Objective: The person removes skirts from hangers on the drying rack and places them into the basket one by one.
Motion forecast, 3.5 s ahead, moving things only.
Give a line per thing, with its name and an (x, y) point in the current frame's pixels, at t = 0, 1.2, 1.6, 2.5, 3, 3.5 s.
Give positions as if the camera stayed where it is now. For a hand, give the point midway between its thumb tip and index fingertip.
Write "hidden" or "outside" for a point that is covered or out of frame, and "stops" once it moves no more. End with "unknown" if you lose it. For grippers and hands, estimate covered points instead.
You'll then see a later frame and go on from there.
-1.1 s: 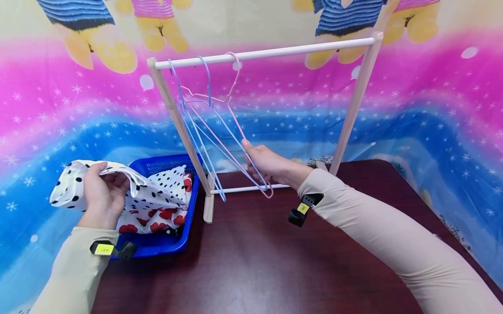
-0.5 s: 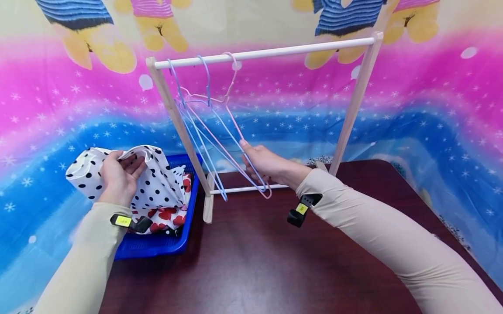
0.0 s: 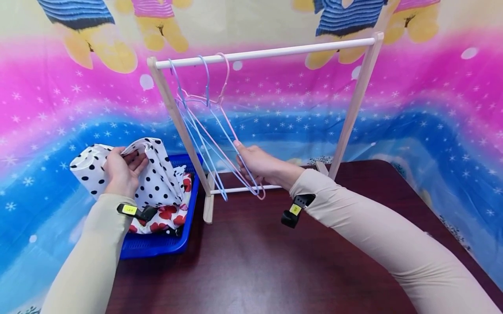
white polka-dot skirt: (138, 174) (151, 175) (154, 183) (154, 194) (155, 196) hidden
pink hanger: (221, 133) (216, 135) (216, 135) (214, 136) (211, 137) hidden
left hand: (129, 148) (154, 154) (171, 172) (179, 197) (177, 202) unknown
right hand: (241, 154) (233, 155) (234, 155) (232, 156) (225, 157) unknown

